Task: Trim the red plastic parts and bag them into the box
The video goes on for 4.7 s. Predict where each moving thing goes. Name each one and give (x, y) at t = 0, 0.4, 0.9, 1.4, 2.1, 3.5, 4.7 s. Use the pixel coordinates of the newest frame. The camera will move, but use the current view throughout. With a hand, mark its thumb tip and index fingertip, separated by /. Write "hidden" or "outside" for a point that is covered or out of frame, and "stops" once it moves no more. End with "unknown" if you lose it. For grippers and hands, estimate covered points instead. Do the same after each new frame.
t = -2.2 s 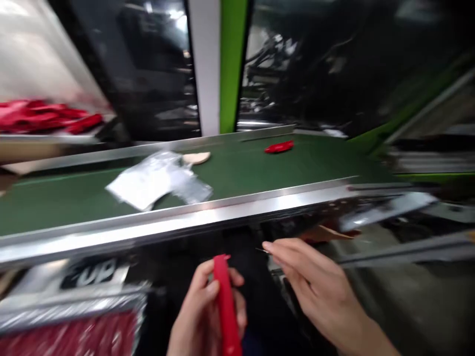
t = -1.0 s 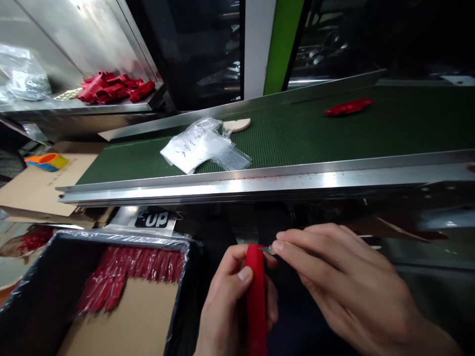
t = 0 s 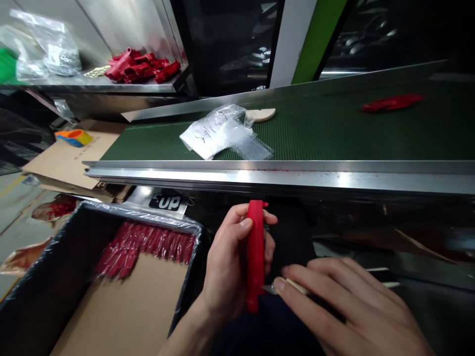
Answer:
red plastic part: (255, 255) (257, 269) (259, 286) (258, 287) (248, 285) (248, 290) (252, 298)
trimming knife with a pale handle: (330, 287) (350, 253) (335, 239) (336, 240) (314, 240) (312, 236) (316, 238)
left hand: (251, 217)/(269, 218) (269, 231)/(267, 227) (286, 259)/(271, 248) (284, 262)/(272, 253) (261, 258)/(277, 255) (249, 250)/(279, 278) (250, 250)/(288, 290)
right hand: (307, 306)/(276, 292) (332, 266)/(305, 251) (316, 251)/(290, 235) (313, 249)/(291, 236) (303, 257)/(279, 241) (301, 255)/(278, 244) (302, 256)/(275, 245)

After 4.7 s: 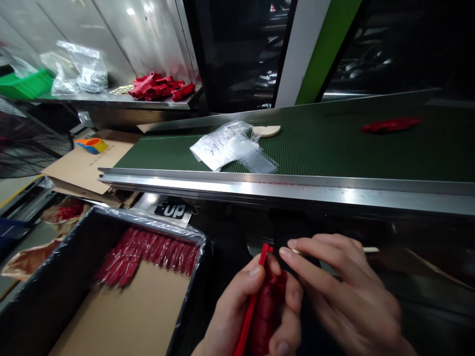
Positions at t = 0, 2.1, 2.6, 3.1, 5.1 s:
red plastic part: (261, 307) hidden hidden (242, 267) (235, 273)
trimming knife with a pale handle: (323, 251) hidden hidden hidden (290, 240)

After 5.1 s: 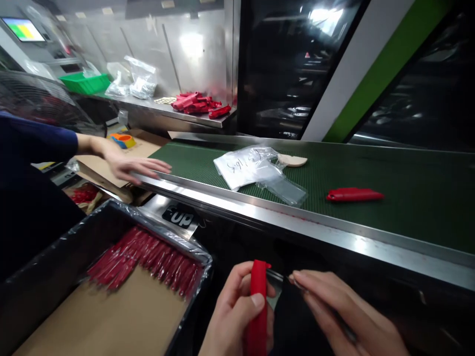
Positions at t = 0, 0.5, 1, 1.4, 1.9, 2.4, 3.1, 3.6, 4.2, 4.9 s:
red plastic part: (258, 316) (266, 329) (266, 331) (265, 333) (256, 311) (248, 292) (261, 332) (267, 338) (264, 342) outside
trimming knife with a pale handle: (330, 295) (334, 290) (330, 287) (331, 291) (320, 326) (329, 328) (328, 290) (348, 279) (328, 295) (329, 293)
left hand: (261, 290)/(264, 272) (259, 289)/(270, 276) (260, 293)/(270, 281) (259, 291)/(269, 279) (249, 268)/(261, 265) (241, 256)/(249, 250) (285, 315)/(271, 284) (290, 340)/(282, 304) (271, 329)/(285, 310) (254, 316)/(302, 332)
right hand: (314, 303)/(295, 283) (317, 303)/(285, 280) (313, 296)/(284, 275) (316, 305)/(283, 281) (302, 340)/(272, 326) (316, 337)/(286, 321) (316, 302)/(287, 278) (329, 288)/(306, 264) (321, 318)/(287, 292) (326, 314)/(296, 305)

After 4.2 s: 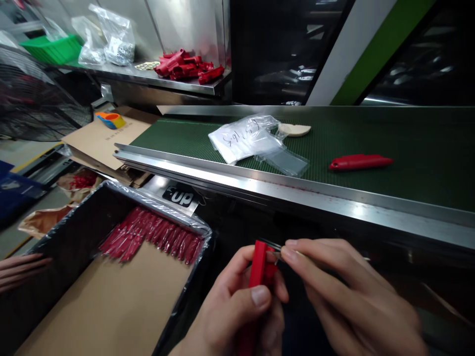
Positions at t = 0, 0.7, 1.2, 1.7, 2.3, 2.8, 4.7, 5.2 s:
red plastic part: (255, 302) (252, 321) (250, 326) (241, 324) (231, 268) (228, 247) hidden hidden
trimming knife with a pale handle: (323, 258) (324, 256) (325, 252) (329, 264) (312, 274) (301, 279) (400, 185) (400, 185)
left hand: (263, 290)/(277, 273) (246, 280)/(294, 292) (247, 285)/(282, 318) (249, 276)/(295, 290) (227, 232)/(249, 224) (221, 217)/(237, 208) unknown
right hand: (314, 278)/(280, 257) (319, 275)/(288, 268) (312, 279)/(280, 274) (309, 263)/(294, 240) unknown

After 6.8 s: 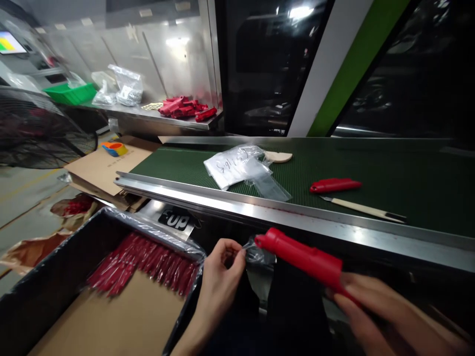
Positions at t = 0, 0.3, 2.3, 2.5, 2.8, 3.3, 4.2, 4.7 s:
red plastic part: (335, 185) (335, 185) (335, 185) (335, 185) (332, 183) (326, 230) (296, 271) (270, 262)
left hand: (246, 251)/(243, 253) (253, 252)/(255, 257) unknown

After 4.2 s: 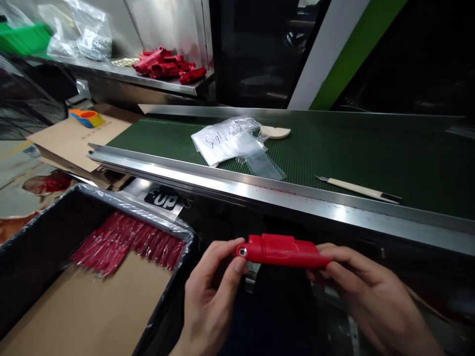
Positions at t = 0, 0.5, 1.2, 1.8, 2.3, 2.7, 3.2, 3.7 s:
red plastic part: (282, 251) (261, 244) (239, 231) (201, 260) (215, 262) (239, 235) (227, 228) (211, 264)
small clear plastic bag: (265, 166) (265, 166) (265, 166) (256, 163) (261, 147) (277, 184) (267, 209) (238, 219)
small clear plastic bag: hidden hidden hidden hidden hidden (286, 174) (283, 201) (257, 158)
left hand: (239, 259)/(245, 245) (212, 242)/(217, 241) (221, 287)/(239, 275) (208, 237)/(204, 252) (219, 236)/(213, 239) (252, 216)/(239, 206) (238, 206)/(226, 200) (217, 230)/(214, 225)
right hand: (327, 265)/(313, 257) (294, 239)/(284, 246) (251, 216)/(250, 229) (263, 176)/(270, 176) (276, 155)/(278, 162) (253, 223)/(251, 230) (297, 187)/(289, 186) (266, 149)/(267, 141)

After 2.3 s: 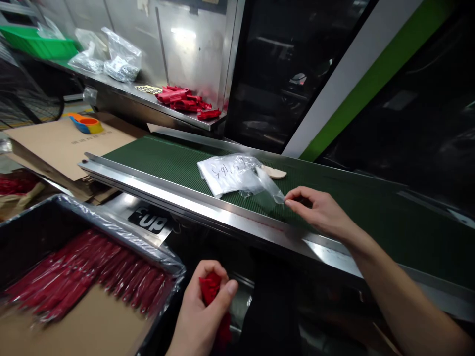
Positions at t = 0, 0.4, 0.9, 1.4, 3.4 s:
red plastic part: (215, 305) (247, 278) (236, 266) (214, 306) hidden
small clear plastic bag: (269, 188) (288, 228) (273, 248) (246, 256) (291, 302)
small clear plastic bag: hidden (300, 222) (287, 241) (261, 195) (277, 204)
left hand: (234, 276)/(223, 278) (270, 258)/(253, 245) (252, 245)/(238, 236) (229, 269)/(222, 262) (257, 281)/(249, 293)
right hand: (286, 200)/(286, 205) (270, 265)/(266, 273) (300, 230)/(292, 226) (271, 188)/(271, 180) unknown

